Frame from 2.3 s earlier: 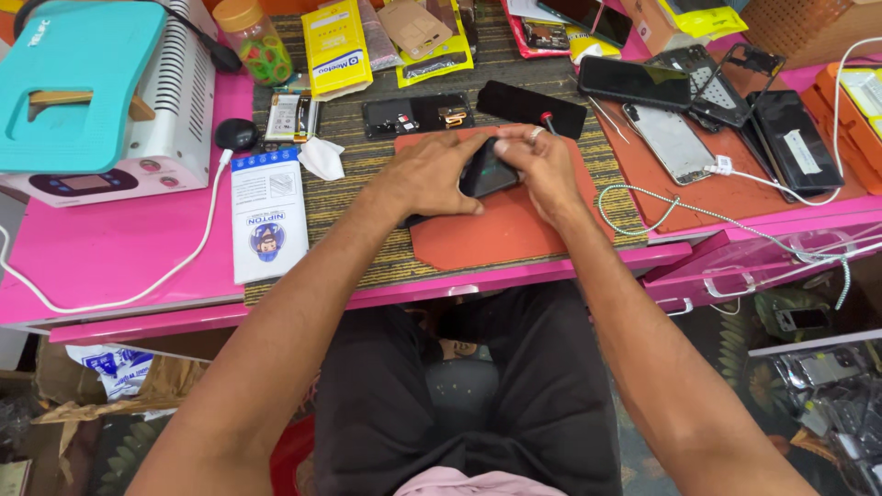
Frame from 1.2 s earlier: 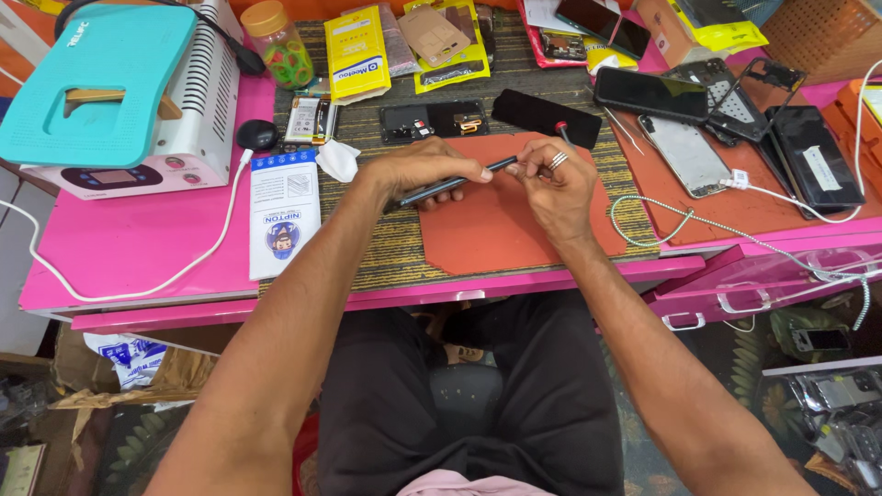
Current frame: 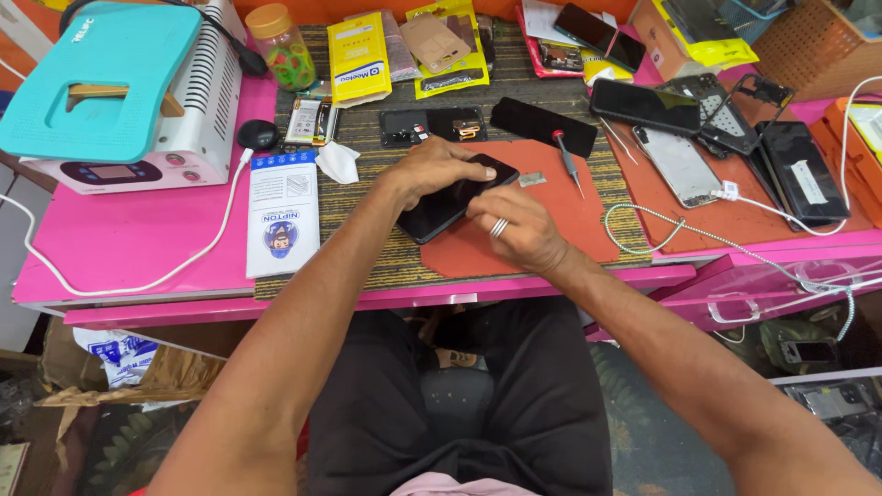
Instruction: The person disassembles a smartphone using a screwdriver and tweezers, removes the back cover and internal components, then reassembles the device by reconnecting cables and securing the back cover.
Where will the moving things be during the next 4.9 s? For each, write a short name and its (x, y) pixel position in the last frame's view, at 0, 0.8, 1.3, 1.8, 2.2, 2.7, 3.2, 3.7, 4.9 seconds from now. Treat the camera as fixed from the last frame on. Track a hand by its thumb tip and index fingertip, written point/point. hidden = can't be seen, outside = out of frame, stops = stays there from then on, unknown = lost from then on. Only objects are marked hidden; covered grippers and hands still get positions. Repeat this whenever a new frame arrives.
black smartphone: (458, 198) (471, 190) (478, 193) (480, 189) (486, 192) (471, 193) (483, 192) (475, 193) (477, 198)
left hand: (490, 178)/(476, 159) (507, 190)/(469, 138) (504, 201)/(454, 121) (517, 194)/(450, 124) (512, 200)/(461, 124) (490, 209)/(461, 123) (508, 202)/(460, 128) (497, 212)/(466, 126) (466, 239)/(488, 173)
right hand: (490, 220)/(477, 217) (518, 162)/(515, 146) (521, 162)/(516, 144) (516, 168)/(512, 137) (528, 160)/(521, 141) (527, 157)/(523, 153) (531, 151)/(526, 143) (535, 159)/(531, 157) (521, 168)/(515, 164)

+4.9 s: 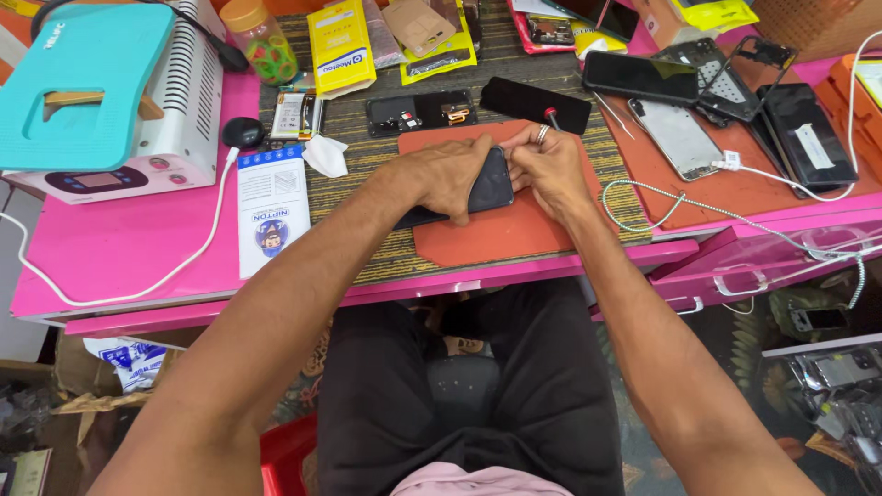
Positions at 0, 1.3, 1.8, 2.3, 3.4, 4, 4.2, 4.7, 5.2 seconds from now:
black smartphone: (469, 186) (446, 149) (456, 156) (461, 160) (471, 157) (472, 156) (472, 157) (468, 156) (472, 165)
left hand: (459, 230)/(477, 159) (448, 99)/(395, 96) (470, 108)/(424, 98) (470, 112)/(460, 105) (430, 178)/(486, 147) (426, 175)/(473, 152) (431, 174)/(470, 149) (436, 179)/(480, 143) (432, 190)/(470, 144)
right hand: (513, 151)/(506, 148) (507, 159)/(504, 156) (502, 169)/(498, 160) (506, 158)/(497, 148) (502, 152)/(528, 159) (507, 152)/(532, 161) (508, 152)/(534, 158) (509, 154)/(538, 147) (519, 149)/(544, 148)

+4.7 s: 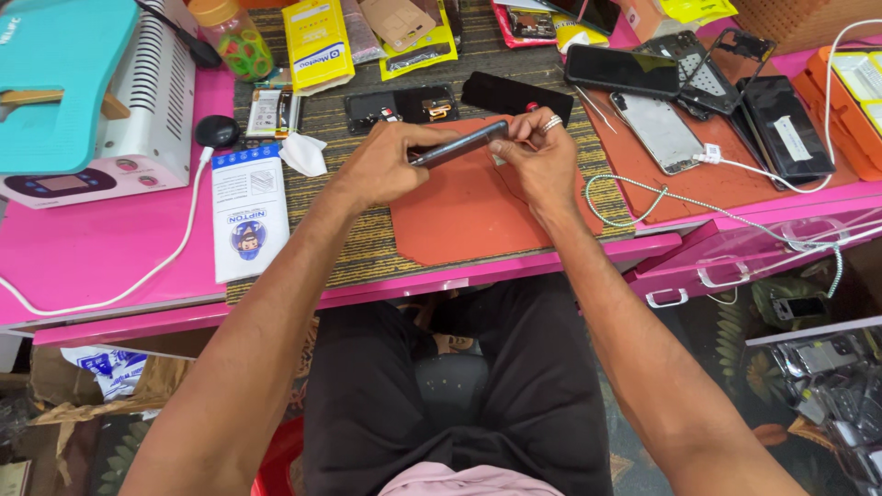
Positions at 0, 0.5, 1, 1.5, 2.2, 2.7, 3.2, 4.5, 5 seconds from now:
black smartphone: (452, 147) (456, 157) (451, 160) (458, 144) (434, 118) (428, 122) (467, 167) (461, 170) (456, 177)
left hand: (419, 171)/(464, 134) (415, 183)/(453, 135) (427, 185)/(446, 136) (434, 158)/(422, 85) (454, 117)/(418, 93) (453, 120)/(384, 106) (486, 155)/(491, 152) (478, 148)/(468, 173) (484, 148)/(487, 165)
right hand: (494, 144)/(523, 137) (504, 140)/(529, 138) (499, 144)/(528, 145) (494, 144)/(497, 122) (495, 166)/(477, 145) (493, 160)/(475, 147) (511, 146)/(517, 137) (509, 154)/(528, 148) (478, 180)/(489, 172)

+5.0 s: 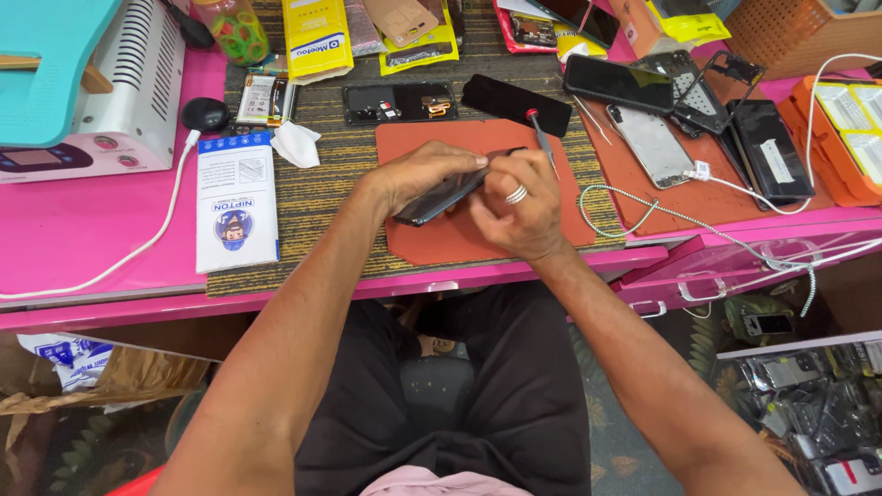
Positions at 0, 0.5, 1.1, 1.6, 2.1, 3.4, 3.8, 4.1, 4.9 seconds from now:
black smartphone: (455, 187) (462, 186) (459, 181) (450, 189) (454, 178) (443, 179) (422, 175) (420, 181) (421, 194)
left hand: (484, 160)/(485, 177) (482, 156)/(486, 168) (470, 142)/(468, 149) (475, 207)/(458, 120) (457, 221)/(466, 131) (432, 141)/(394, 127) (416, 130)/(369, 119) (419, 136)/(377, 119) (436, 150)/(392, 125)
right hand: (477, 192)/(490, 185) (457, 228)/(453, 231) (465, 243)/(461, 241) (525, 161)/(506, 148) (506, 173)/(497, 161) (510, 160)/(510, 156) (488, 169)/(489, 165) (483, 181)/(481, 176) (471, 190)/(469, 189)

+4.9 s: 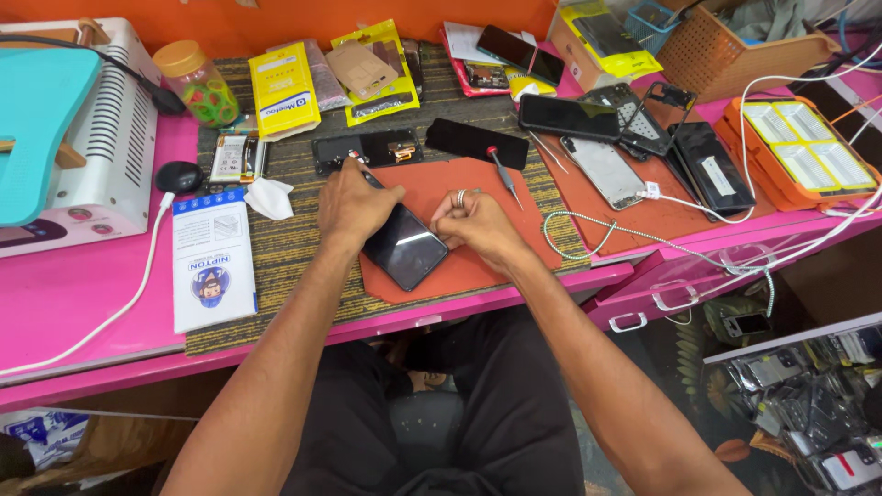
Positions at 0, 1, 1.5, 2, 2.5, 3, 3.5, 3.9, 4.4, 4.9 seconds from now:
black smartphone: (393, 233) (397, 190) (394, 186) (390, 189) (389, 187) (388, 188) (387, 187) (387, 187) (386, 188) (373, 225)
left hand: (403, 192)/(360, 171) (425, 177)/(360, 150) (412, 173)/(355, 150) (408, 172)/(343, 140) (406, 171)/(343, 139) (405, 171)/(346, 140) (407, 171)/(348, 140) (407, 172)/(346, 139) (406, 174)/(347, 141) (386, 207)/(406, 215)
right hand: (439, 225)/(438, 224) (432, 203)/(426, 191) (426, 193)/(421, 182) (426, 205)/(414, 187) (423, 210)/(410, 187) (420, 206)/(411, 189) (421, 203)/(412, 187) (422, 202)/(415, 187) (422, 203)/(414, 188) (419, 209)/(447, 204)

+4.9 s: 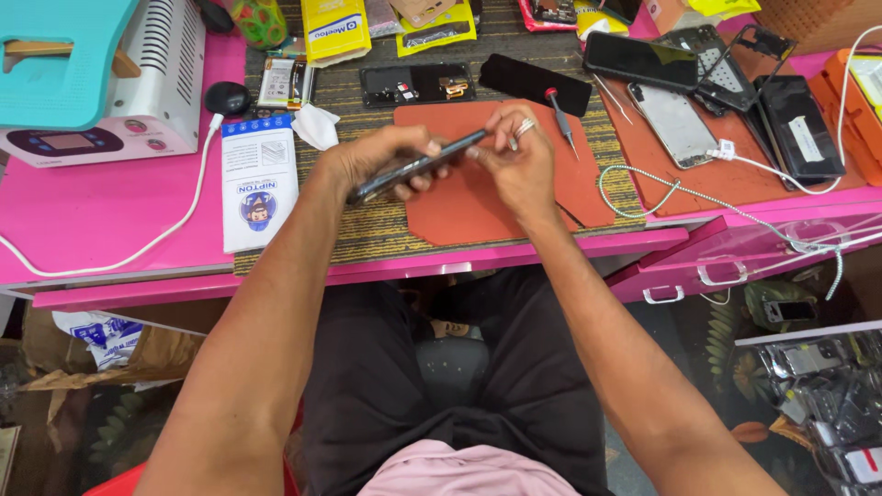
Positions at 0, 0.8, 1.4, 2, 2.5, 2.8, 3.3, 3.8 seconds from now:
black smartphone: (418, 165) (419, 172) (449, 137) (462, 127) (481, 121) (496, 120) (508, 113) (495, 135)
left hand: (434, 146)/(452, 158) (440, 156)/(468, 154) (444, 113)/(413, 78) (436, 103)/(438, 102) (439, 101)/(442, 90) (451, 117)/(455, 112) (420, 119)/(424, 116) (430, 114)/(426, 100)
right hand: (468, 153)/(500, 148) (472, 151)/(504, 162) (484, 127)/(496, 99) (448, 170)/(491, 96) (496, 138)/(480, 102) (527, 122)/(475, 108) (542, 108)/(491, 93) (530, 110)/(465, 108)

